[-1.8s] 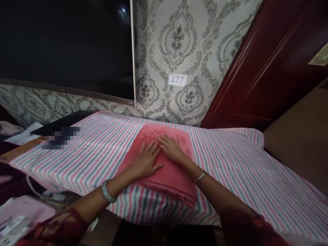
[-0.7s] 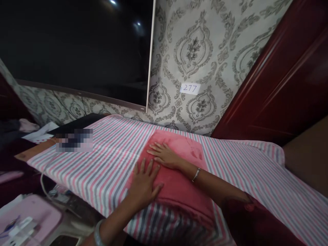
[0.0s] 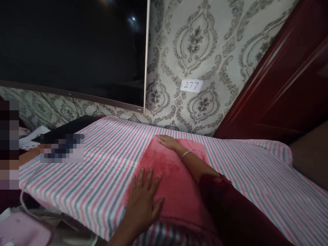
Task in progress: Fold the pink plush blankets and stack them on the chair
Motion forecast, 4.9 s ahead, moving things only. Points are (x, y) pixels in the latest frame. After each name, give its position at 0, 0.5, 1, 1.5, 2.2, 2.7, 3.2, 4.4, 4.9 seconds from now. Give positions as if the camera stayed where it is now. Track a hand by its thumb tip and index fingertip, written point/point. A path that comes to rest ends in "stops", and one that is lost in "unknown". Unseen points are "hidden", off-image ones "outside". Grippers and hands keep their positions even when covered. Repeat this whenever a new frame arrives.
left hand: (160, 197)/(161, 177) (194, 218)/(193, 190) (199, 232)/(212, 213) (206, 237)/(213, 212) (174, 220)/(178, 199) (157, 205)/(159, 185) (155, 211)/(158, 194) (170, 216)/(179, 200) (142, 167)/(139, 161)
right hand: (158, 140)/(156, 135) (184, 166)/(177, 156) (188, 149)/(185, 142) (191, 146)/(189, 139) (180, 171)/(176, 159) (155, 175)/(146, 165) (152, 143)/(150, 138) (193, 182)/(190, 169) (213, 185)/(212, 175)

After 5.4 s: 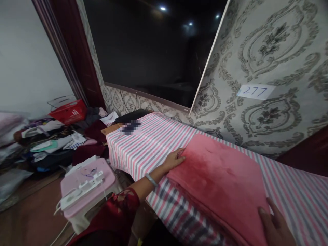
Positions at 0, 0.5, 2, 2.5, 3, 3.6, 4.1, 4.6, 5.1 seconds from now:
folded pink plush blanket: (220, 179) (220, 179) (220, 176) (223, 186) (227, 187) outside outside outside outside
left hand: (186, 158)/(184, 150) (186, 155)/(184, 148) (191, 161)/(187, 147) (190, 170)/(178, 153) (195, 168)/(190, 158) outside/(225, 222) outside (311, 226)/(316, 218) outside

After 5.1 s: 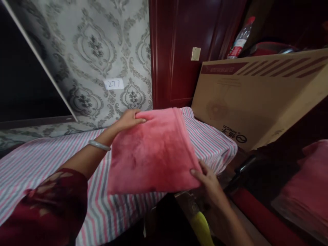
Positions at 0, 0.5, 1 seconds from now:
folded pink plush blanket: (151, 152) (145, 154) (144, 164)
left hand: (146, 121)/(139, 120) (121, 132)/(114, 135) (122, 149)/(121, 153)
right hand: (190, 169)/(189, 158) (178, 117)/(179, 119) (170, 147)/(169, 150)

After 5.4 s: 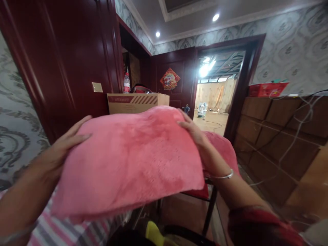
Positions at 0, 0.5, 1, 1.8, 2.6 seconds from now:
folded pink plush blanket: (133, 157) (199, 128) (201, 139) (200, 138) (199, 136)
right hand: (175, 123)/(174, 109) (224, 112)/(217, 110) (222, 125)/(219, 125) (219, 128)/(220, 123) (197, 144)/(189, 130)

